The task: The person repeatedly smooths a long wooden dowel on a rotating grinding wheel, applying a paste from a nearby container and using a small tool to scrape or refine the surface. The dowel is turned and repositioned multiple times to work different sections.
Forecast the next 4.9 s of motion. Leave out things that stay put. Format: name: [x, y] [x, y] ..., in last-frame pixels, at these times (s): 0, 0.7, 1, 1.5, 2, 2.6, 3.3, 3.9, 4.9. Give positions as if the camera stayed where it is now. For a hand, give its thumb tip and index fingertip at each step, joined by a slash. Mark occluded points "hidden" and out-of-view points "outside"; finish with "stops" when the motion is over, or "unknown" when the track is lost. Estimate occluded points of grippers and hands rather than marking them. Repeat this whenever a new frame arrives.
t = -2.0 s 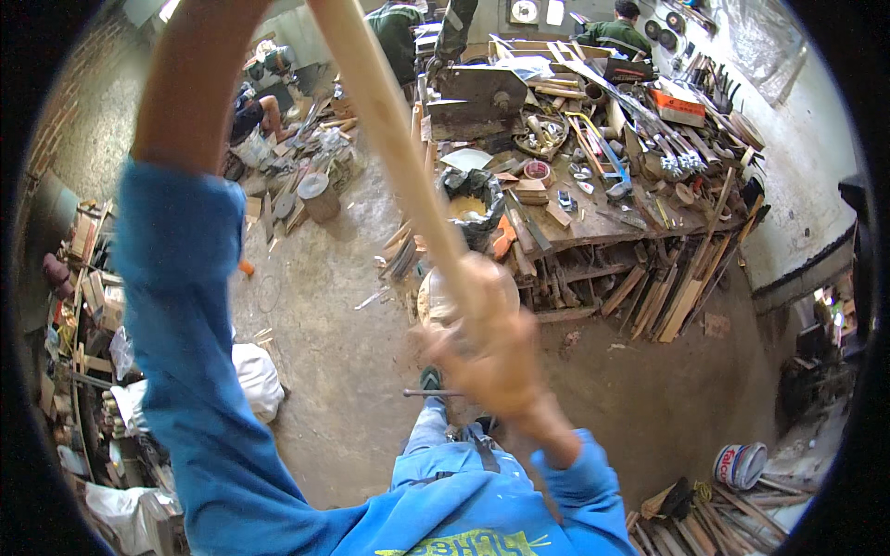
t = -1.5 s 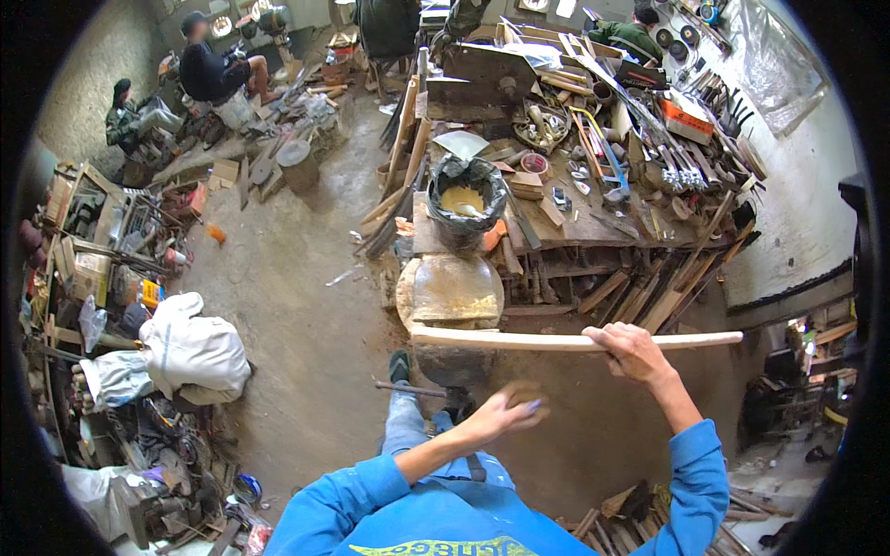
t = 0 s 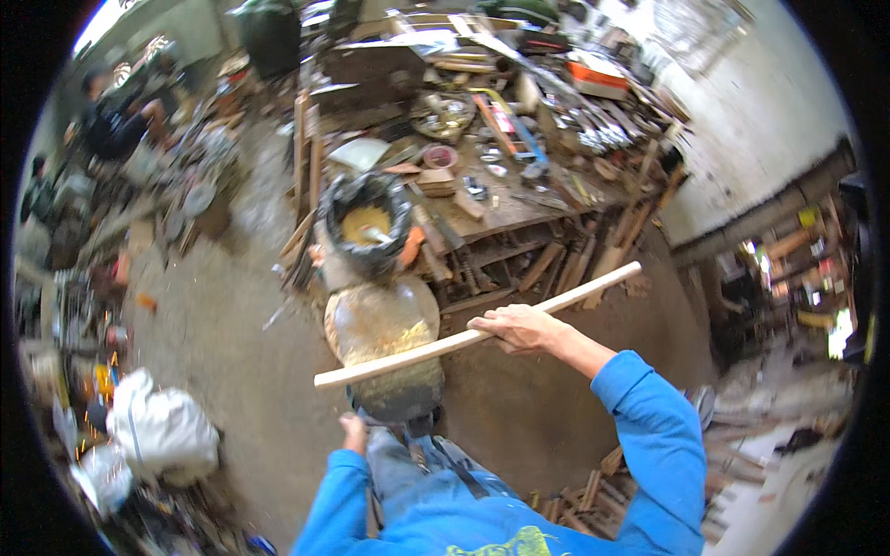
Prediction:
long pale wooden dowel: [480, 334] [463, 357] [467, 358] [464, 345] [434, 366] [432, 368] [433, 367] [433, 364] [420, 362]
metal vise handle: hidden [353, 441] [431, 461] hidden hidden [356, 434] [349, 439] [444, 480] hidden
left hand: [343, 409]/[349, 409] [340, 445]/[351, 440] [402, 415]/[424, 412] [340, 389]/[332, 372] [297, 407]/[279, 398] [290, 410]/[272, 401] [291, 410]/[273, 400] [290, 411]/[276, 399] [254, 402]/[264, 397]
right hand: [499, 341]/[475, 326] [468, 356]/[448, 341] [465, 359]/[457, 344] [447, 346]/[450, 339] [360, 438]/[370, 420] [353, 423]/[353, 422] [362, 427]/[342, 430] [454, 450]/[445, 464] [374, 222]/[376, 215]

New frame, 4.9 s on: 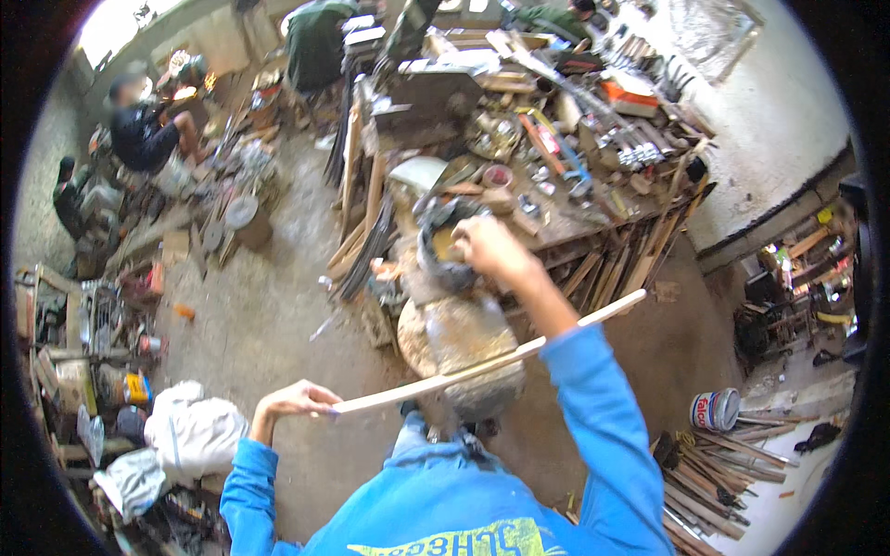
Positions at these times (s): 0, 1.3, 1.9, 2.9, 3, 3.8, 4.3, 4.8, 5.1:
cigarette: hidden hidden [251, 448] [350, 474] [352, 470] hidden hidden [345, 495] [343, 500]
left hand: [334, 412]/[342, 406] outside [257, 450]/[247, 448] [356, 471]/[350, 470] [356, 467]/[352, 466] [351, 477]/[346, 476] [345, 487]/[340, 486] [344, 492]/[341, 491] [343, 496]/[337, 496]
right hand: [463, 243]/[463, 236] [428, 390]/[426, 383] [331, 417]/[332, 412] [509, 361]/[511, 356] [478, 374]/[482, 370] [606, 318]/[605, 308] [558, 361]/[560, 334] [647, 304]/[649, 292] [549, 364]/[558, 335]

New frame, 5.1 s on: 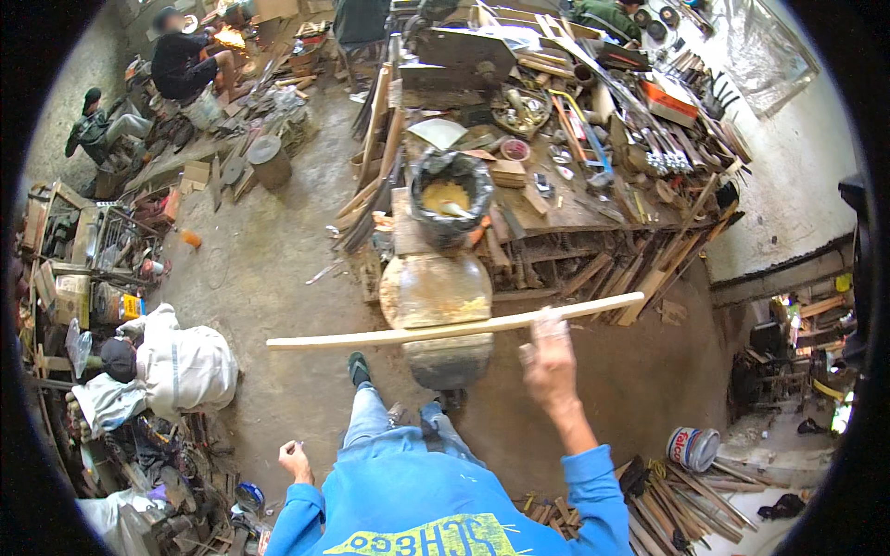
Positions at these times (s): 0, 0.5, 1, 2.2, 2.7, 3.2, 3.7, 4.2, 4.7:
small white glue bottle: [453, 210] [453, 210] [453, 210] [313, 336] [292, 397] [298, 388] [308, 386] [309, 387] [293, 391]
cigarette: [298, 446] [268, 384] [298, 360] [300, 361] [289, 369] [281, 398] [279, 371] stops
left hand: [298, 442]/[293, 441] [266, 382]/[264, 382] [299, 362]/[295, 359] [301, 362]/[297, 359] [288, 372]/[286, 366] [282, 400]/[279, 394] [278, 374]/[279, 370] stops
right hand: [525, 346]/[542, 317] [274, 384]/[260, 355] [476, 202]/[487, 200] [330, 335]/[345, 314] [290, 398]/[300, 383] [286, 393]/[303, 384] [302, 387]/[320, 381] [304, 394]/[318, 380] [288, 395]/[300, 384]

